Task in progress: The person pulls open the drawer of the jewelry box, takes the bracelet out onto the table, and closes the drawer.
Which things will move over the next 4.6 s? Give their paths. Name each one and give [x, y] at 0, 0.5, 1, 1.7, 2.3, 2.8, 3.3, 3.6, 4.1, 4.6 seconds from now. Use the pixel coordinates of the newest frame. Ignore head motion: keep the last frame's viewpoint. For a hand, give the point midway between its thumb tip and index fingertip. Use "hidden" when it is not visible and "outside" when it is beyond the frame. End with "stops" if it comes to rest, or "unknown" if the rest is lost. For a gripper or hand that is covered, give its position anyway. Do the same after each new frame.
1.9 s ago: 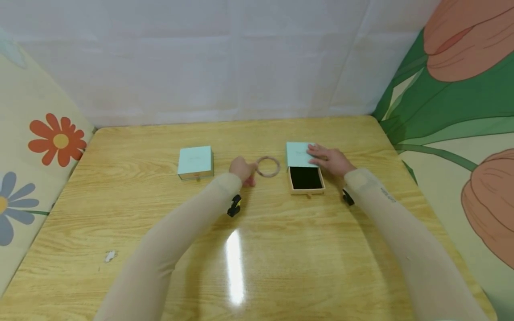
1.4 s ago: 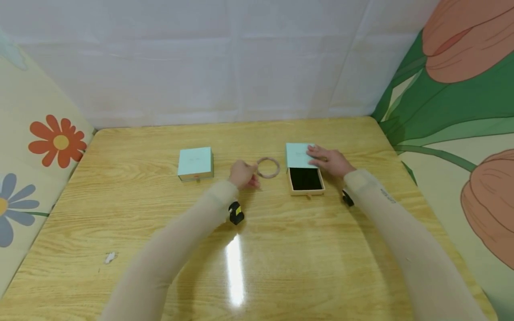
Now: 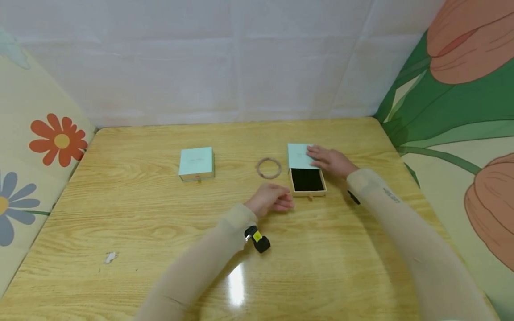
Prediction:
left hand: [294, 193] [303, 202] [312, 205] [318, 201] [320, 200] [319, 199] [315, 195] [315, 194] [315, 192] [314, 189]

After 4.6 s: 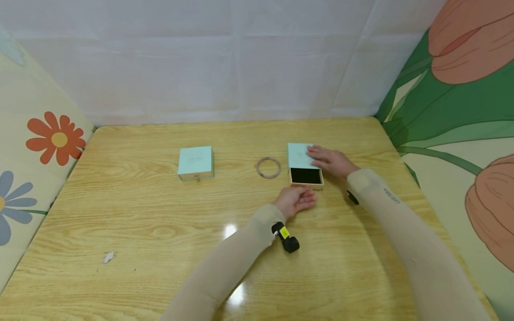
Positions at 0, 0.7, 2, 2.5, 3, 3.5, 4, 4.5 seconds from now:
left hand: [314, 189] [313, 188] [314, 184] [313, 182] [312, 181] [312, 179] [312, 175] [308, 172]

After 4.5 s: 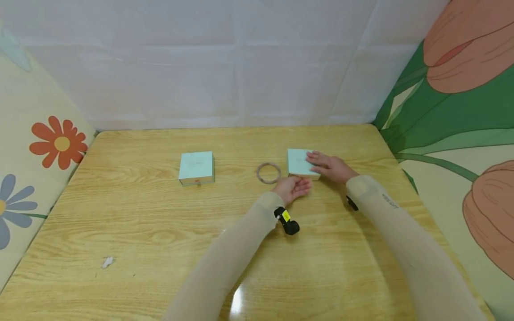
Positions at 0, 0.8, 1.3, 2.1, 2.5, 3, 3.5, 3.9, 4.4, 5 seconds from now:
left hand: [307, 177] [305, 176] [290, 176] [257, 181] [244, 184] [230, 185] [219, 185] [215, 183] [208, 184] [203, 186]
right hand: [312, 164] [312, 164] [309, 163] [298, 162] [290, 161] [279, 163] [265, 164] [257, 167] [249, 167] [241, 169]

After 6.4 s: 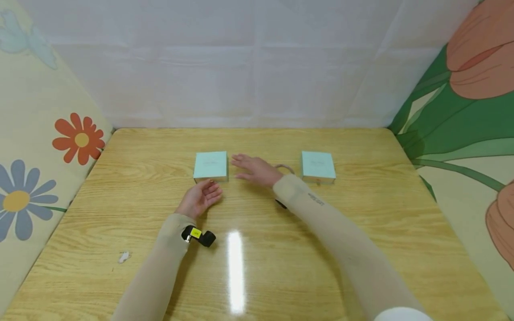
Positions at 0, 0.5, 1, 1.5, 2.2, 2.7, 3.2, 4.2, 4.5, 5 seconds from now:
left hand: [212, 181] [214, 181] [213, 183] [215, 183] [216, 183] [216, 187] [216, 189] [215, 199] [215, 203] [215, 206]
right hand: [234, 169] [227, 168] [219, 168] [216, 168] unknown

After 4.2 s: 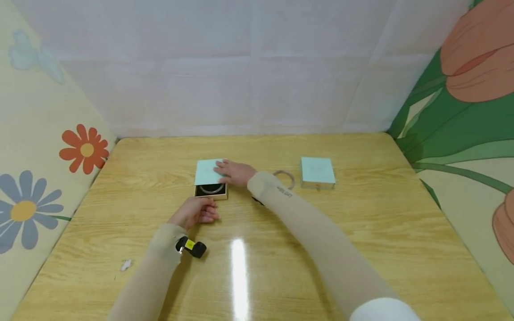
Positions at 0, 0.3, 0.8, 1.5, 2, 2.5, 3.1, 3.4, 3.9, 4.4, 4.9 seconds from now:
left hand: [216, 205] [216, 209] [216, 211] [216, 216] [214, 217] [214, 219] [208, 199] [216, 196] [222, 198] [222, 200] [223, 202]

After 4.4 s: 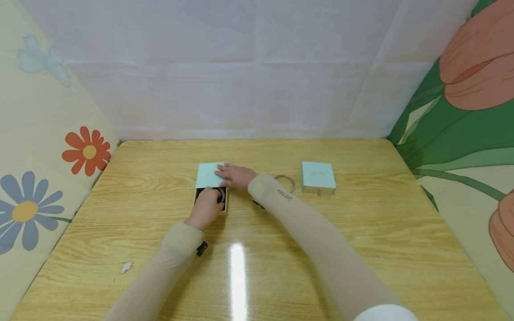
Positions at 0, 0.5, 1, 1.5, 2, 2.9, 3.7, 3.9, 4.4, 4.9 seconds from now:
pale purple bangle bracelet: [212, 196] [213, 195] [213, 195] [212, 195] [212, 194] [208, 189] [205, 191] [204, 191] [203, 190] [196, 189]
left hand: [223, 204] [223, 205] [223, 206] [221, 207] [215, 204] [208, 188] [197, 184] [196, 185] [193, 186] [185, 188]

